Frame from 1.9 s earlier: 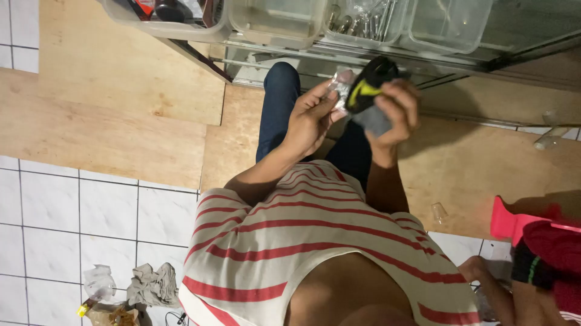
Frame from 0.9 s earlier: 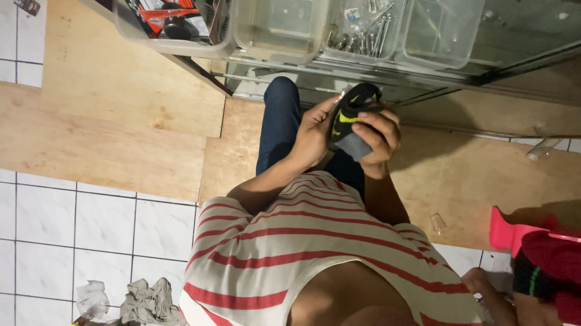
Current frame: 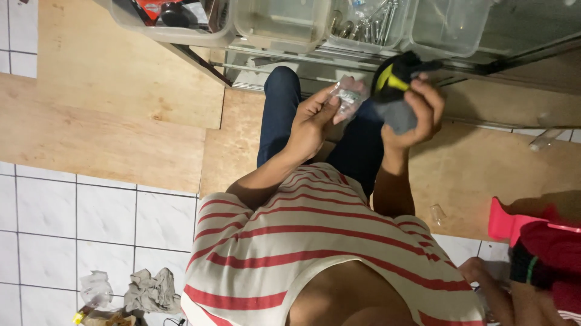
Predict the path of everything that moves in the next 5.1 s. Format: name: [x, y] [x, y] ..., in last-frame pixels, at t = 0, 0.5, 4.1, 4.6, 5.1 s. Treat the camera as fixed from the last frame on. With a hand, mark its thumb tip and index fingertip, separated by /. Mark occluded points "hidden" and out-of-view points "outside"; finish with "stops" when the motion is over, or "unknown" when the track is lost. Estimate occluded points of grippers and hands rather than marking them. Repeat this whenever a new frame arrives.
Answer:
black, gray and yellow cloth: [394, 89] [389, 87] [358, 122] [362, 126] [376, 129]
left hand: [338, 99]/[353, 84] [337, 102]/[351, 89] [236, 21]/[239, 25] unknown
right hand: [394, 102]/[409, 92] [390, 90]/[401, 87] [364, 128]/[364, 115] [369, 131]/[369, 118] [378, 132]/[386, 119]

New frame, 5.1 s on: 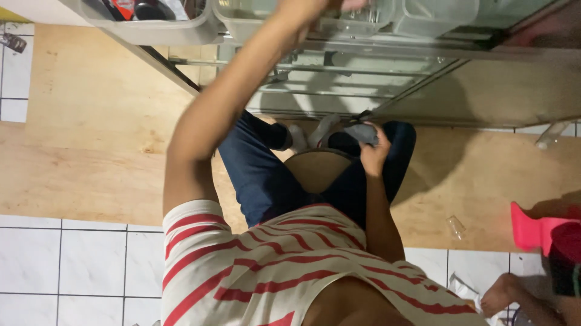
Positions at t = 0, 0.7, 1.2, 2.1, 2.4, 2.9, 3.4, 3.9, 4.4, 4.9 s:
black, gray and yellow cloth: [358, 134] [336, 115] [333, 122] [304, 144] [333, 116] [318, 124] [300, 144] [336, 131] [336, 116] [307, 140]
small clear plastic parts packet: hidden [312, 115] [306, 123] [303, 123] [302, 123] [300, 126] [302, 124] [304, 121] [304, 127] [301, 127]
left hand: outside/[345, 1] [303, 115]/[317, 97] [293, 117]/[311, 104] [292, 123]/[306, 107] [288, 122]/[304, 109] [291, 123]/[305, 111] [291, 125]/[302, 105] [291, 120]/[305, 106] [291, 125]/[306, 110] [285, 126]/[304, 112]
right hand: [361, 138]/[366, 122] [340, 122]/[346, 111] [334, 129]/[339, 119] [312, 145]/[315, 141] [335, 118]/[343, 113] [320, 126]/[327, 119] [299, 147]/[305, 142] [338, 135]/[346, 127] [338, 118]/[344, 111] [308, 141]/[313, 135]

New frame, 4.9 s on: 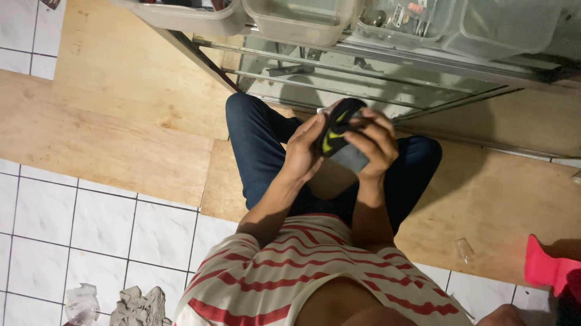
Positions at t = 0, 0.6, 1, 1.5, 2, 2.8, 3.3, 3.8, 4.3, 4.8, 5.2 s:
black, gray and yellow cloth: [341, 134] [335, 135] [356, 131] [379, 116] [349, 124] [376, 124] [363, 124] [343, 138] [335, 160] [386, 122] [344, 133]
right hand: [342, 136]/[349, 130] [341, 135]/[345, 130] [359, 136]/[367, 127] [379, 119]/[391, 112] [352, 123]/[363, 116] [379, 125]/[389, 117] [366, 123]/[375, 119] [352, 137]/[358, 131] [339, 158]/[346, 148] [390, 127]/[401, 115] [346, 130]/[356, 124]

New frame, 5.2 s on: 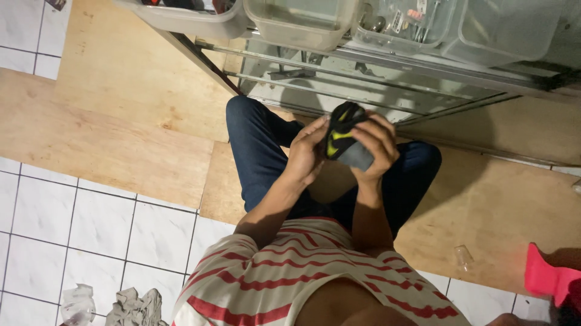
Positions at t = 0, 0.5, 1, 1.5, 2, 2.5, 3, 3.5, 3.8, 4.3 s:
black, gray and yellow cloth: [346, 136] [372, 156] [360, 158] [353, 156] [353, 141] [347, 168] [384, 143] [355, 140] [361, 165] [384, 127]
small clear plastic parts packet: [342, 127] [350, 132] [351, 131] [339, 123] [338, 116] [342, 120] [340, 124] [323, 130] [334, 121] [328, 115]
left hand: [326, 124]/[342, 114] [340, 131]/[354, 120] [328, 130]/[347, 114] [326, 126]/[343, 126] [329, 128]/[345, 125] [328, 126]/[344, 124] [325, 125]/[341, 124] [320, 123]/[335, 113] [321, 119]/[336, 120] [317, 118]/[334, 118]
right hand: [348, 133]/[357, 126] [392, 164]/[378, 113] [375, 167]/[367, 142] [361, 156]/[360, 138] [357, 140]/[365, 134] [358, 164]/[362, 157] [378, 145]/[395, 133] [360, 133]/[371, 122] [376, 164]/[381, 154] [379, 126]/[399, 117]

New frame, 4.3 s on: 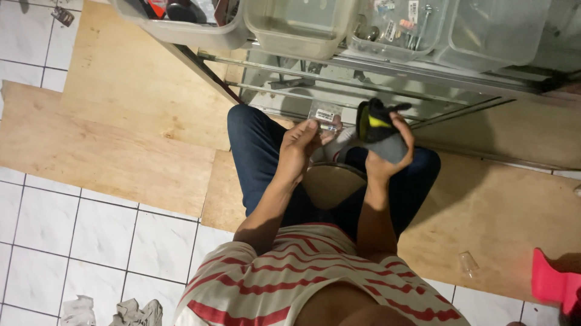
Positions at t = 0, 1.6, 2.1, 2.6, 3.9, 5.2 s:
black, gray and yellow cloth: [380, 129] [337, 119] [343, 117] [340, 119] [369, 122] [327, 145]
small clear plastic parts packet: hidden hidden hidden hidden [324, 127] [318, 113]
right hand: [376, 129]/[395, 119] [337, 126]/[342, 116] [343, 126]/[345, 116] [340, 130]/[344, 119] [368, 124]/[378, 114] [330, 142]/[336, 134]

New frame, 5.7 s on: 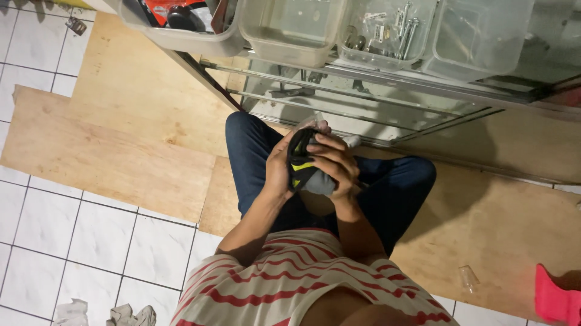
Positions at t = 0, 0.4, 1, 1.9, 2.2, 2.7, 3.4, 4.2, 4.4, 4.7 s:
black, gray and yellow cloth: [307, 163] [351, 131] [343, 138] [348, 139] [354, 134] [371, 131] [372, 129] [371, 139] [359, 141] [390, 140]
small clear plastic parts packet: [310, 124] [311, 139] [310, 141] [324, 142] [332, 131] [345, 138] [349, 135] [354, 131] stops
left hand: [296, 138]/[312, 123] [296, 138]/[313, 127] [298, 138]/[313, 128] [323, 140]/[331, 140] [328, 129]/[330, 133] [340, 137]/[343, 138] [346, 131]/[353, 132] [348, 128]/[359, 124] stops
right hand: [317, 161]/[320, 154] [348, 133]/[358, 125] [340, 137]/[349, 128] [355, 146]/[357, 132] [358, 138]/[362, 129] [370, 138]/[378, 129] [378, 144]/[381, 124] [372, 142]/[380, 133] [366, 142]/[369, 135] [391, 150]/[399, 135]

